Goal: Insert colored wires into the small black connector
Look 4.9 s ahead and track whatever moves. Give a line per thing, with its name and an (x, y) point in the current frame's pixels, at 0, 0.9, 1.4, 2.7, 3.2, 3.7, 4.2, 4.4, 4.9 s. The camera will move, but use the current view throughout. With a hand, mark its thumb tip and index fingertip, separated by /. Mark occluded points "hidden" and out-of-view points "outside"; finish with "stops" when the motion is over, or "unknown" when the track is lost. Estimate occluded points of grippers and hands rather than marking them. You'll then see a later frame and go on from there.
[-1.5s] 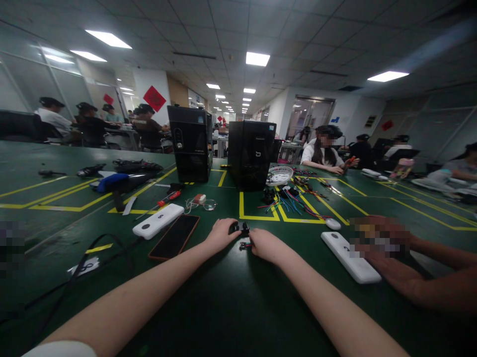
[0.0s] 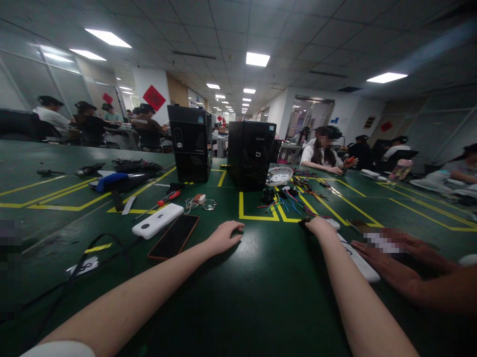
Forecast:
small black connector with colored wires: (306, 223) (310, 226) (310, 226) (309, 224) (310, 225) (311, 225) (310, 226) (311, 226) (250, 238)
left hand: (241, 236)/(246, 227) (241, 236)/(245, 229) (241, 236)/(245, 232) (242, 236)/(244, 234) (241, 236)/(244, 234) (241, 236)/(244, 234) (242, 236)/(244, 235) (242, 236)/(245, 235) (247, 244)/(250, 223)
right hand: (306, 223)/(310, 225) (314, 214)/(316, 218) (308, 215)/(310, 218) (310, 221)/(308, 221) (316, 218)/(315, 219) (320, 220)/(316, 217) (318, 224)/(313, 223) (317, 223)/(313, 224) (255, 232)/(251, 232)

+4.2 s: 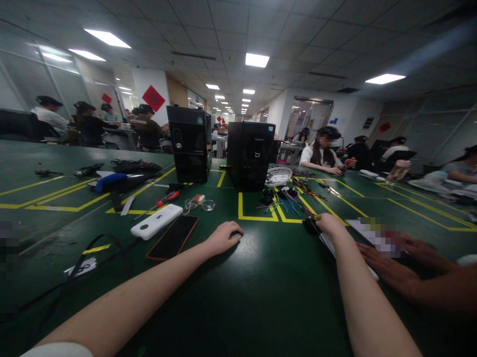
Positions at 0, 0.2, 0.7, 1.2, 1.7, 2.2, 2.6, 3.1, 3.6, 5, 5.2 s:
small black connector with colored wires: (310, 226) (310, 226) (250, 238) (250, 236) (248, 236) (249, 236) (250, 240) (251, 240) (249, 236) (243, 229) (244, 229)
left hand: (241, 237)/(244, 235) (242, 237)/(245, 235) (247, 244)/(249, 223) (245, 239)/(248, 225) (244, 238)/(247, 227) (245, 239)/(248, 227) (246, 244)/(251, 231) (247, 243)/(250, 225) (245, 241)/(249, 222) (240, 225)/(244, 225) (240, 225)/(243, 224)
right hand: (318, 224)/(313, 224) (317, 223)/(313, 224) (255, 233)/(251, 233) (256, 227)/(254, 230) (256, 228)/(254, 231) (257, 234)/(254, 235) (263, 235)/(266, 236) (260, 227)/(261, 230) (254, 224)/(253, 227) (249, 231)/(246, 231) (250, 231)/(247, 230)

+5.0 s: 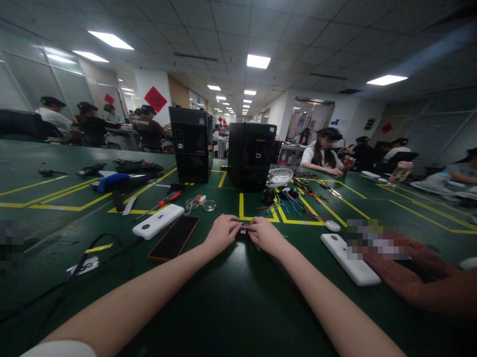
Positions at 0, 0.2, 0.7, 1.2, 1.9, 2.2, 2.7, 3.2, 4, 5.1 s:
left hand: (240, 226)/(244, 226) (240, 227)/(243, 225) (241, 227)/(244, 222) (244, 238)/(247, 226) (245, 239)/(247, 229) (239, 232)/(241, 223) (242, 237)/(245, 226) (242, 236)/(245, 227) (243, 235)/(243, 226) (246, 243)/(247, 233)
right hand: (249, 232)/(247, 232) (251, 233)/(247, 232) (248, 232)/(246, 229) (244, 233)/(242, 233) (249, 229)/(246, 231) (242, 239)/(243, 239) (253, 231)/(251, 228) (254, 227)/(251, 229) (250, 230)/(247, 229) (251, 230)/(249, 231)

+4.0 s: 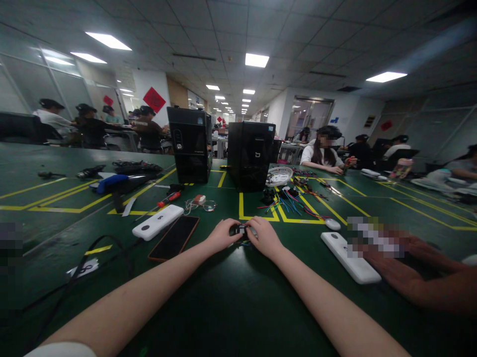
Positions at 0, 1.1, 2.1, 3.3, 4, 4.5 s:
small black connector with colored wires: (241, 232) (243, 237) (240, 231) (255, 232) (308, 224) (312, 226)
right hand: (248, 229)/(245, 228) (249, 229)/(247, 231) (248, 252)/(241, 247) (256, 233)/(261, 233) (308, 222)/(317, 225) (319, 214)/(320, 216)

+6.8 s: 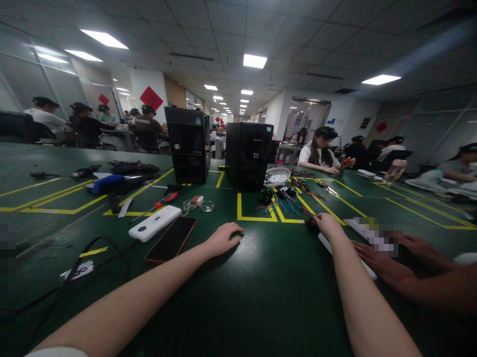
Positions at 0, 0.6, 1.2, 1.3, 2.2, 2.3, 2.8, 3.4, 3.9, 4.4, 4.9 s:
small black connector with colored wires: (312, 225) (312, 225) (312, 226) (312, 226) (312, 226) (312, 226) (312, 225) (293, 224) (241, 233) stops
left hand: (241, 238)/(245, 233) (241, 238)/(245, 235) (242, 239)/(245, 236) (242, 238)/(245, 236) (242, 238)/(245, 236) (242, 238)/(245, 236) (242, 238)/(245, 235) (245, 237)/(248, 233) (244, 241)/(248, 221) (243, 240)/(245, 228) (243, 240)/(245, 228)
right hand: (314, 217)/(315, 221) (311, 221)/(311, 222) (327, 194)/(328, 185) (328, 193)/(329, 183) (321, 219)/(318, 217) (321, 220)/(317, 218) (321, 221)/(316, 219) (298, 222)/(292, 220) (247, 233)/(243, 219) (246, 231)/(239, 224) (246, 231)/(244, 233)

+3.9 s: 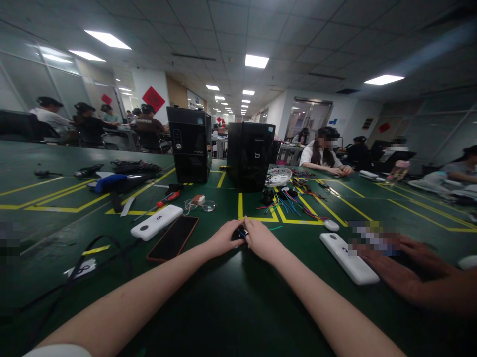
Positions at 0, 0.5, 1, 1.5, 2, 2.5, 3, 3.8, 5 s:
left hand: (245, 241)/(248, 222) (243, 241)/(245, 229) (244, 240)/(246, 229) (244, 240)/(246, 228) (241, 228)/(247, 228) (239, 229)/(242, 224) (242, 229)/(244, 229) (241, 230)/(242, 231) (242, 236)/(244, 226)
right hand: (248, 234)/(243, 220) (247, 232)/(240, 225) (247, 232)/(245, 234) stops

